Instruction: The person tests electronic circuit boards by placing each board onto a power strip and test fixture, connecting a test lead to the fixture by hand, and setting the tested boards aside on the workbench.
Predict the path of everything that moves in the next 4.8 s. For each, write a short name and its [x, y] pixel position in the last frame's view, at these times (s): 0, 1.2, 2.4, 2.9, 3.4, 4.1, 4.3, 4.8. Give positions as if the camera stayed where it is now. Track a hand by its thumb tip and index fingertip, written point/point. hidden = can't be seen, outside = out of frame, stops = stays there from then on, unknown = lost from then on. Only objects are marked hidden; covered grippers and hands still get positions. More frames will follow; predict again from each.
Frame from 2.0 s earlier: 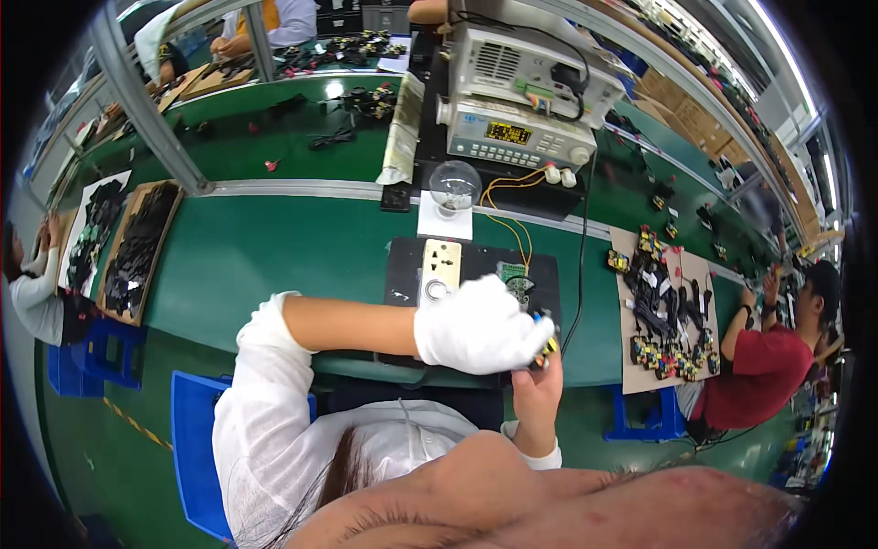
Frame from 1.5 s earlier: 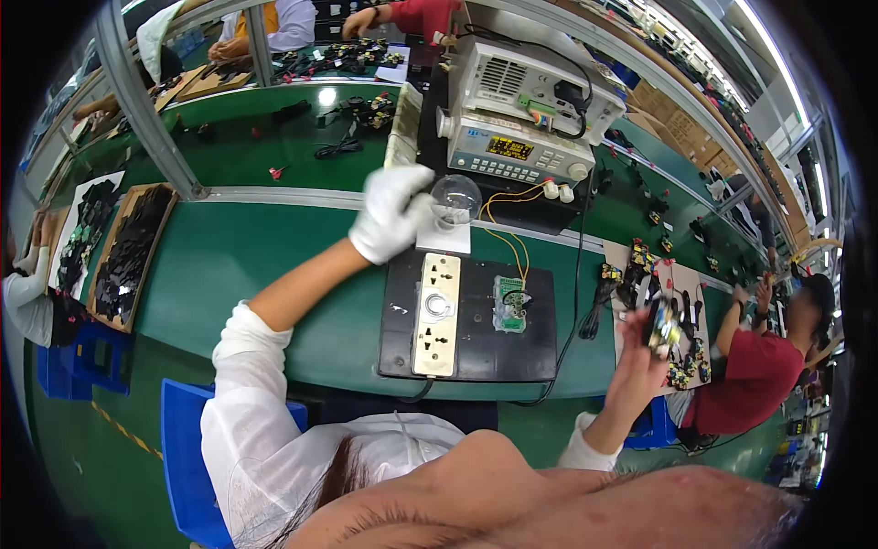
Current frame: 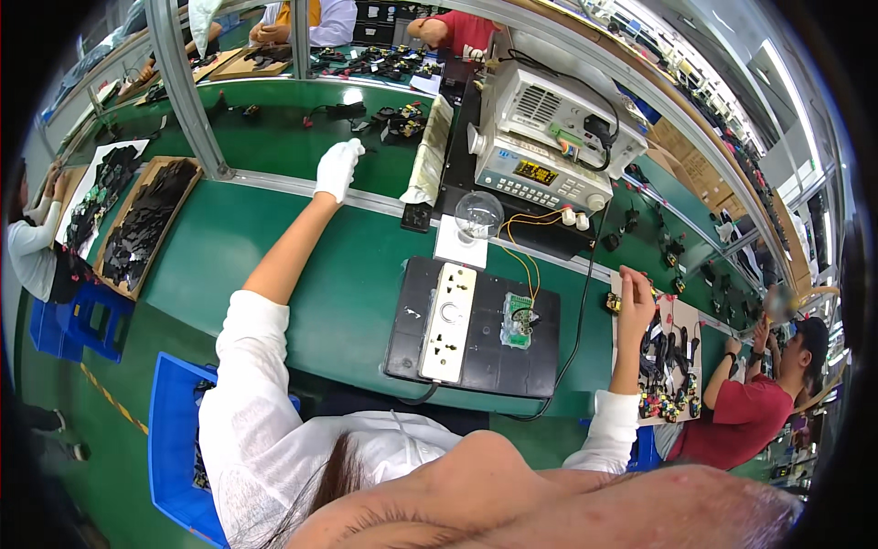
left hand: [357, 144]/[360, 154] [402, 197]/[427, 180] [375, 262]/[391, 221] [370, 252]/[377, 222] [370, 253]/[378, 221] [366, 252]/[375, 220] [363, 247]/[374, 220] [349, 238]/[362, 210]
right hand: [627, 276]/[624, 269] [476, 365]/[457, 351] [588, 300]/[580, 283] [599, 302]/[585, 276] [591, 302]/[582, 283] [592, 301]/[582, 289] [587, 299]/[580, 294] [563, 293]/[561, 291]

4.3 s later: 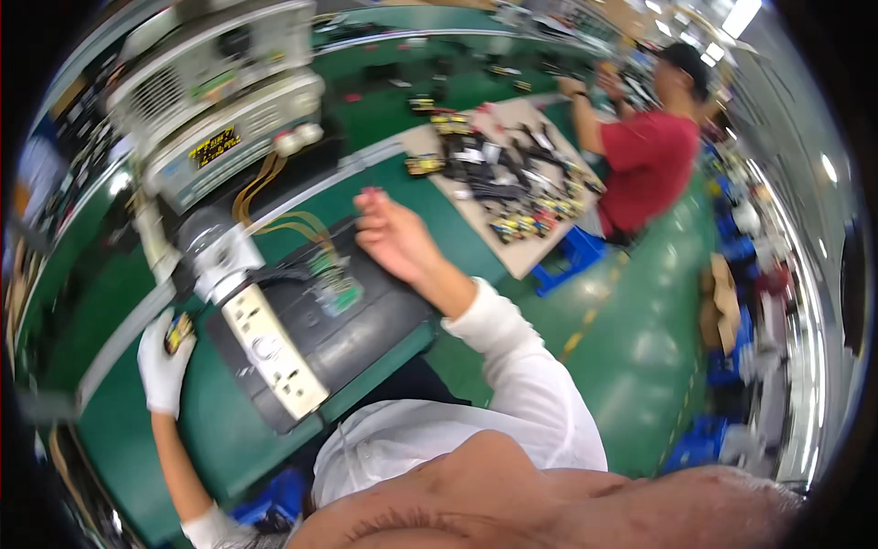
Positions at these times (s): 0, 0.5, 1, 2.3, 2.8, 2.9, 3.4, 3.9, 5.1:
right hand: [382, 194]/[371, 196] [356, 208]/[353, 208] [350, 211]/[331, 217] [345, 226]/[338, 228] [339, 247]/[337, 238] [335, 241]/[331, 229] [355, 205]/[340, 209] [358, 206]/[353, 211] [346, 224]/[345, 196]

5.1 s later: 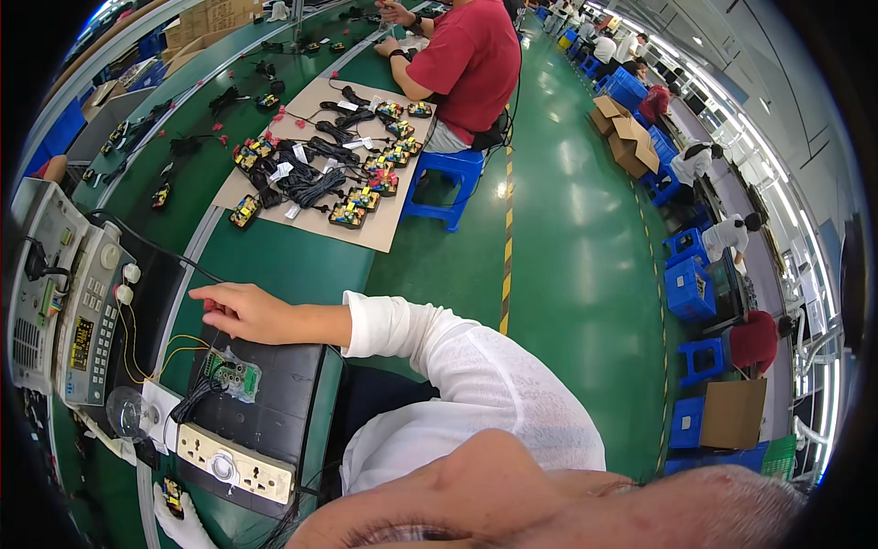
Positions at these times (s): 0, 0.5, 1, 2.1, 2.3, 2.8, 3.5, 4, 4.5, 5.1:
yellow circuit board in black case with cable: [171, 495] [172, 497] [173, 497] [171, 496] [170, 498] [169, 500] [171, 500] [172, 499] [180, 522] [214, 480]
left hand: [187, 497]/[158, 487] [186, 493]/[158, 481] [185, 496]/[158, 487] [192, 501]/[162, 487] [195, 499]/[163, 485] [194, 493]/[169, 489] [191, 492]/[167, 488] [190, 489]/[167, 486] [217, 500]/[166, 483] [251, 451]/[210, 452]
right hand: [210, 319]/[195, 295] [212, 320]/[198, 292] [211, 317]/[192, 279] [232, 290]/[215, 281] [239, 287]/[217, 279] [234, 274]/[215, 274] [229, 281]/[211, 270] [229, 293]/[216, 290] [379, 168]/[360, 151] [367, 354]/[353, 332]

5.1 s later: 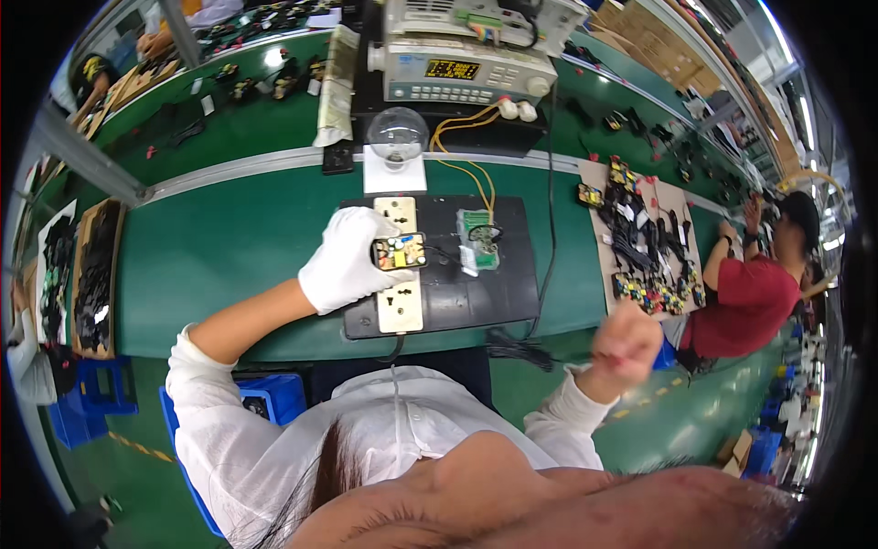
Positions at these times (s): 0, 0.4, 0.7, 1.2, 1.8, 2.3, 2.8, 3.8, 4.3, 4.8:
black-cased circuit board with cable: hidden hidden hidden hidden hidden hidden hidden hidden [318, 72] [297, 115]
left hand: [404, 277]/[391, 234] [396, 286]/[392, 237] [397, 286]/[395, 237] [401, 284]/[395, 239] [404, 285]/[397, 242] [378, 243]/[375, 201] [330, 95]/[321, 60] [316, 79]/[313, 62] [297, 96]/[305, 87] [252, 154]/[248, 150]
right hand: [608, 368]/[610, 349] [484, 260]/[489, 248] [479, 257]/[489, 250] [479, 255]/[490, 251] [480, 251]/[489, 251] [481, 248]/[486, 252] [481, 252]/[485, 255] [477, 253]/[481, 256] stops

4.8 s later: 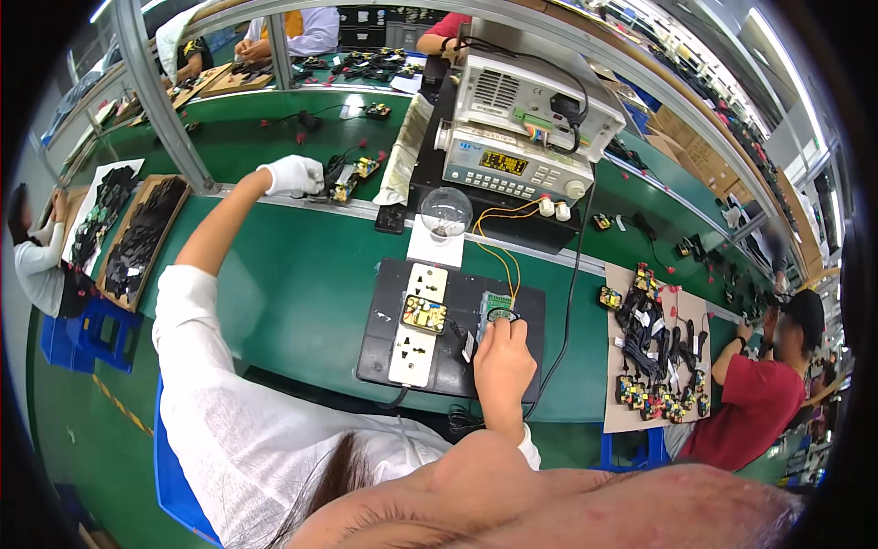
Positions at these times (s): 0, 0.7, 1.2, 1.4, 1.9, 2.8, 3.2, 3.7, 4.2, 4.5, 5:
yellow circuit board in black case with cable: [340, 192] [331, 244] [330, 264] [316, 300] [293, 325] stops
black-cased circuit board with cable: [365, 167] [359, 229] [360, 240] [351, 282] [333, 316] stops
left hand: [317, 190]/[315, 185] [327, 181]/[329, 147] [338, 228]/[367, 215] [329, 263]/[363, 262] [280, 214]/[294, 203] [394, 129]/[399, 119] [337, 149]/[334, 127] [230, 176]/[226, 158] [297, 219]/[297, 191] [440, 361]/[464, 331] [456, 368]/[466, 349]
right hand: [491, 326]/[496, 331] [492, 326]/[498, 330] [493, 327]/[498, 329] [493, 327]/[498, 329] [492, 326]/[496, 329] [489, 337]/[491, 340] [486, 336]/[490, 331] [478, 328]/[487, 328] [496, 336]/[496, 324] [495, 355]/[500, 337] [472, 361]/[478, 351]

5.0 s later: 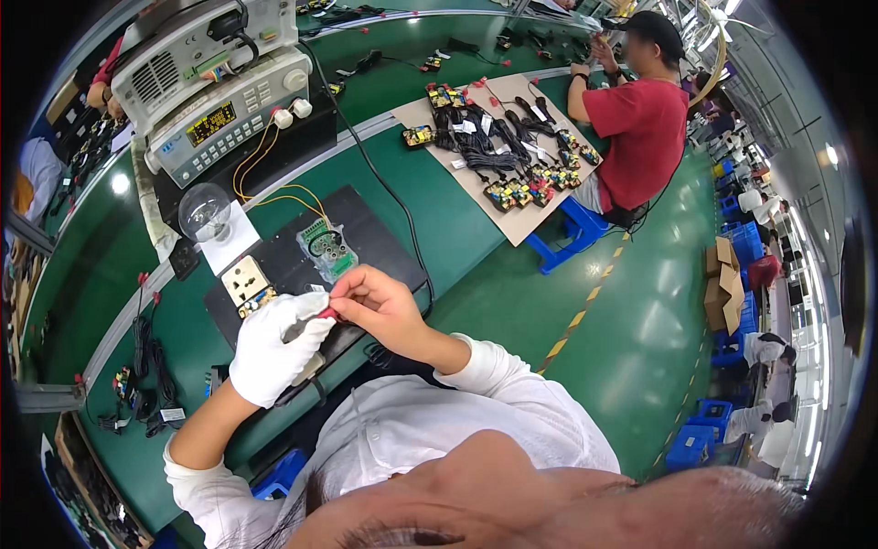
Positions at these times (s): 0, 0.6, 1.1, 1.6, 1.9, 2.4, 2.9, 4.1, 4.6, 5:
left hand: [328, 326]/[320, 302] [323, 342]/[320, 313] [319, 335]/[316, 317] [359, 359]/[328, 344] [359, 357]/[339, 345] [376, 382]/[346, 377] [361, 384]/[350, 376] [281, 334]/[248, 309] stops
right hand: [336, 306]/[333, 293] [345, 326]/[333, 307] [352, 328]/[341, 305] [344, 264]/[340, 252] stops

